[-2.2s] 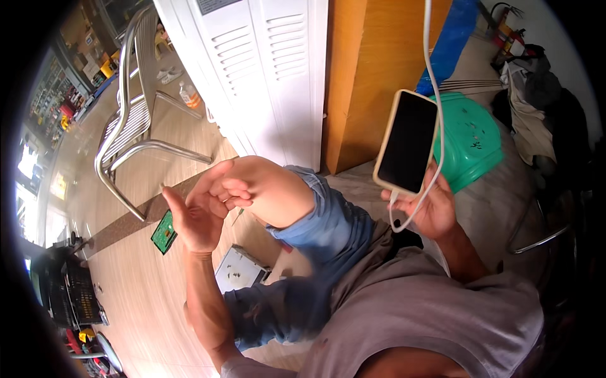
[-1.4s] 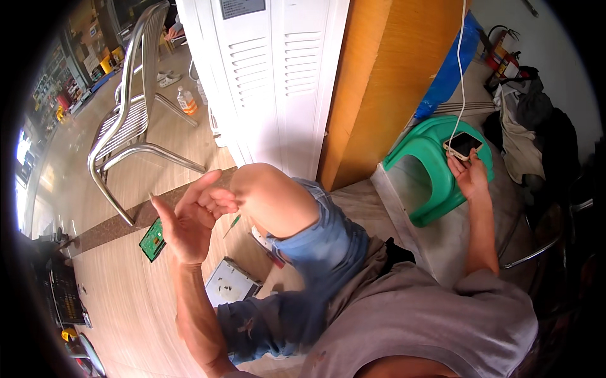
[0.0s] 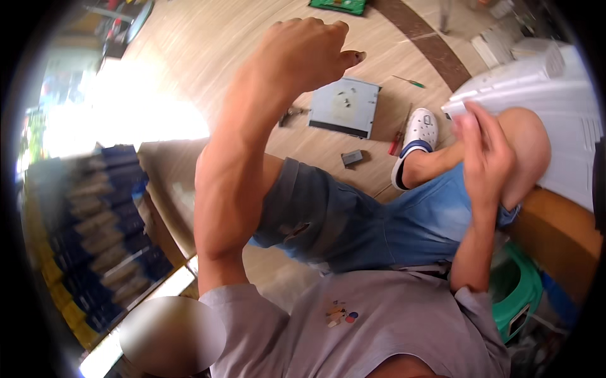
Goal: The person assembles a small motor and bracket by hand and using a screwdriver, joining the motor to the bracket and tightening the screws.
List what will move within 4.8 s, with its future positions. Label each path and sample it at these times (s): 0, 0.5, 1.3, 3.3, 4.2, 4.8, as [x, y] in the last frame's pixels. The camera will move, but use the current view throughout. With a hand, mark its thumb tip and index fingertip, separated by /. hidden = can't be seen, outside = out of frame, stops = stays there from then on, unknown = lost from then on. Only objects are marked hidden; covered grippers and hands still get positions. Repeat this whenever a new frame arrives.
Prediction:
black motor gearbox with rotor: [287, 115] [287, 115] [287, 115] hidden [296, 122] [357, 164]
left hand: [360, 58]/[343, 30] [300, 127]/[283, 101] [250, 130]/[237, 106] [521, 317]/[533, 302] [221, 115]/[285, 73] [292, 122]/[362, 121]
right hand: [469, 120]/[467, 110] [375, 69]/[375, 69] [318, 155]/[317, 153] outside [355, 123]/[345, 105] [343, 121]/[342, 106]

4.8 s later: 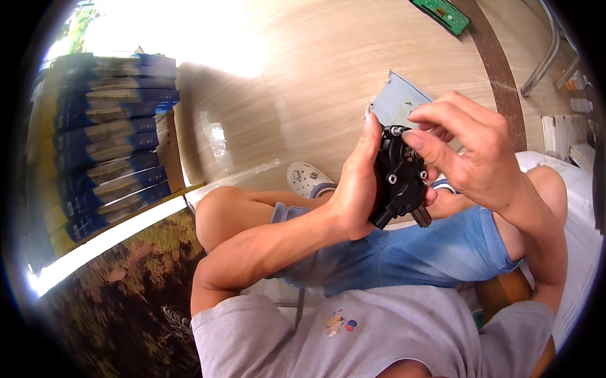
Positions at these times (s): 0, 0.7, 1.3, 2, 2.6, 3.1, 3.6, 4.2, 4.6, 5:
black motor gearbox with rotor: [401, 176] [402, 218] [401, 233] [399, 230] [395, 209] [394, 206] [395, 204] [361, 169] [285, 148] [270, 151]
left hand: [363, 108]/[428, 141] [391, 159]/[425, 196] [391, 172]/[422, 207] [386, 170]/[420, 202] [383, 152]/[418, 175] [381, 148]/[420, 166] [382, 147]/[419, 167] [321, 105]/[379, 123] [251, 92]/[290, 89] [245, 87]/[286, 92]
right hand: [417, 138]/[421, 120] [417, 181]/[413, 171] [415, 192]/[408, 183] [403, 189]/[405, 179] [408, 172]/[410, 164] [402, 168]/[405, 158] [408, 165]/[410, 158] [427, 105]/[427, 99] [399, 92]/[398, 89] [396, 106]/[395, 101]

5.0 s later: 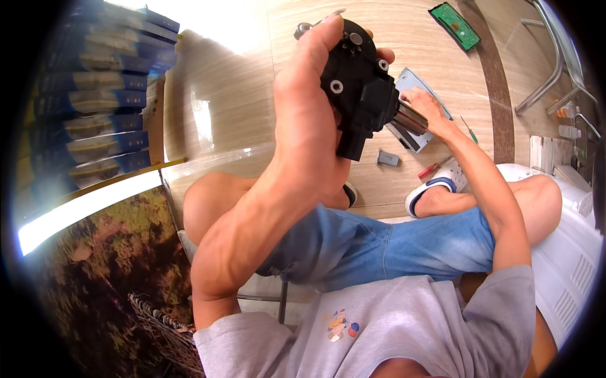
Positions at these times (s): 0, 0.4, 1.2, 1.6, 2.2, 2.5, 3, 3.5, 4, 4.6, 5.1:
black motor gearbox with rotor: [359, 85] [373, 76] [405, 79] [407, 105] [406, 111] [412, 114] [409, 122] [410, 116] [389, 96] [360, 46] [357, 33]
gray metal motor housing: [388, 159] [388, 159] [388, 159] [388, 159] [388, 159] [388, 159] [388, 159] [388, 159] [388, 159] [383, 156] [377, 153]
left hand: [332, 19]/[365, 41] [354, 10]/[389, 31] [380, 22]/[409, 45] [392, 51]/[399, 72] [381, 59]/[396, 81] [383, 65]/[399, 87] [389, 75]/[403, 97] [390, 67]/[393, 81] [369, 36]/[385, 57] outside outside
right hand: [404, 103]/[404, 99] [418, 84]/[418, 77] [444, 116]/[437, 99] [450, 141]/[445, 107] [450, 142]/[452, 112] [455, 137]/[455, 114] [451, 132]/[451, 141] [453, 121]/[449, 138] [455, 144]/[438, 130] [390, 162]/[389, 150] [380, 163]/[380, 148]

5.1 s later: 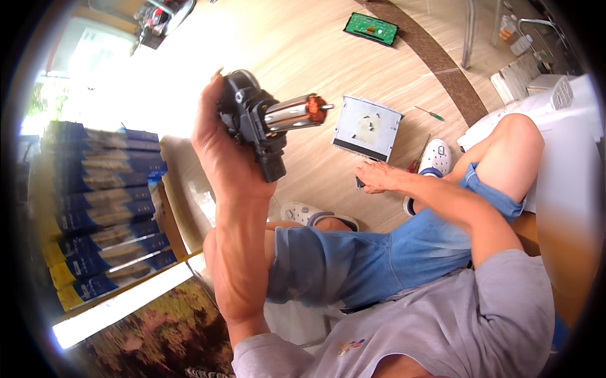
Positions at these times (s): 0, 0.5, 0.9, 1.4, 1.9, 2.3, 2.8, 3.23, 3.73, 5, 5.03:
black motor gearbox with rotor: [251, 118] [198, 118] [222, 110] [292, 119] [298, 122] [308, 122] [311, 125] [316, 123] [327, 121] [335, 120] [335, 121]
gray metal motor housing: [362, 180] [322, 76] [357, 50] [433, 92] [430, 94] [429, 100] [433, 115] [425, 124] [412, 128] [388, 133] [388, 134]
left hand: [212, 74]/[241, 76] [187, 82]/[193, 64] [213, 74]/[215, 59] [268, 73]/[284, 79] [274, 79]/[295, 86] [279, 78]/[305, 84] [279, 82]/[307, 88] [284, 77]/[311, 87] [290, 78]/[312, 96] [302, 74]/[321, 92] [302, 74]/[320, 92]
right hand: [368, 187]/[363, 174] [337, 109]/[333, 88] [364, 84]/[342, 49] [421, 111]/[421, 68] [420, 106]/[426, 65] [420, 112]/[422, 73] [425, 126]/[422, 80] [419, 138]/[408, 91] [409, 142]/[396, 100] [389, 151]/[377, 108] [390, 151]/[377, 108]

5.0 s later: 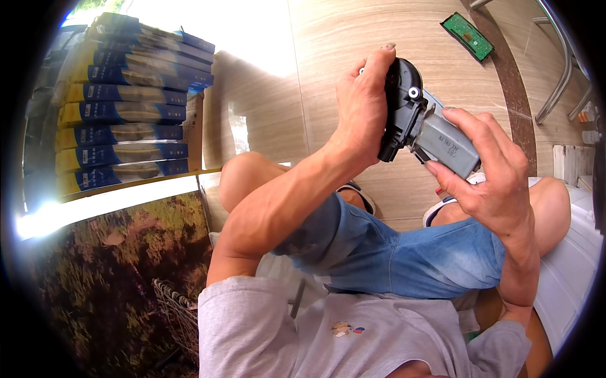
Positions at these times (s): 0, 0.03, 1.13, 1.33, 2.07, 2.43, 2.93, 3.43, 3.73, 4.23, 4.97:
black motor gearbox with rotor: [402, 106] [402, 106] [408, 104] [411, 108] [420, 111] [424, 111] [426, 113] [423, 115] [424, 115] [424, 119] [420, 119]
gray metal motor housing: [448, 146] [448, 146] [455, 147] [454, 147] [458, 153] [461, 153] [462, 153] [462, 155] [462, 157] [461, 157] [455, 158]
left hand: [389, 46]/[399, 72] [388, 46]/[399, 71] [391, 39]/[400, 64] [397, 39]/[402, 62] [408, 42]/[407, 59] [411, 45]/[410, 60] [412, 47]/[412, 63] [410, 47]/[411, 63] [412, 51]/[412, 66] [413, 54]/[413, 72] [410, 55]/[411, 71]
right hand: [440, 162]/[450, 116] [441, 162]/[450, 117] [433, 157]/[446, 119] [435, 149]/[437, 137] [435, 148]/[434, 148] [436, 152]/[437, 148] [440, 150]/[437, 152] [438, 156]/[438, 152] [437, 157]/[437, 148] [435, 159]/[436, 153] [429, 160]/[434, 153]

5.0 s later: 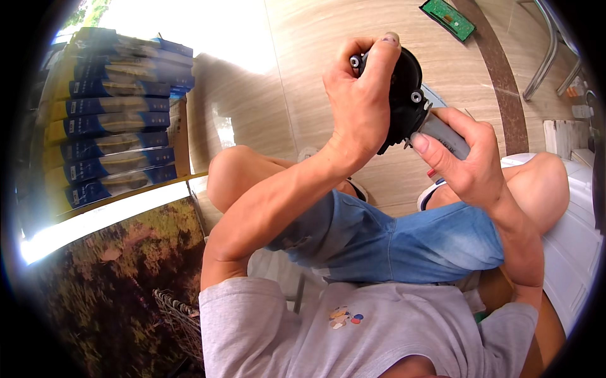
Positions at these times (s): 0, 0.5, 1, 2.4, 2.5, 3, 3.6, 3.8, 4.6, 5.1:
black motor gearbox with rotor: [404, 98] [407, 100] [404, 87] [390, 150] [390, 151] [407, 156] [403, 142] [409, 134] [402, 141] [398, 137]
gray metal motor housing: [445, 136] [448, 137] [451, 123] [439, 140] [440, 139] [450, 143] [443, 132] [447, 130] [441, 131] [447, 132]
left hand: [388, 34]/[391, 51] [389, 37]/[393, 52] [392, 22]/[398, 42] [379, 113]/[394, 139] [376, 113]/[395, 138] [402, 116]/[419, 152] [397, 103]/[404, 145] [404, 98]/[407, 141] [394, 97]/[415, 140] [420, 152]/[416, 147]
right hand: [418, 140]/[422, 133] [421, 141]/[424, 135] [424, 124]/[428, 125] [423, 143]/[428, 142] [424, 138]/[428, 142] [448, 114]/[443, 138] [441, 99]/[434, 127] [447, 99]/[440, 123] [447, 93]/[441, 130] [484, 87]/[434, 123]

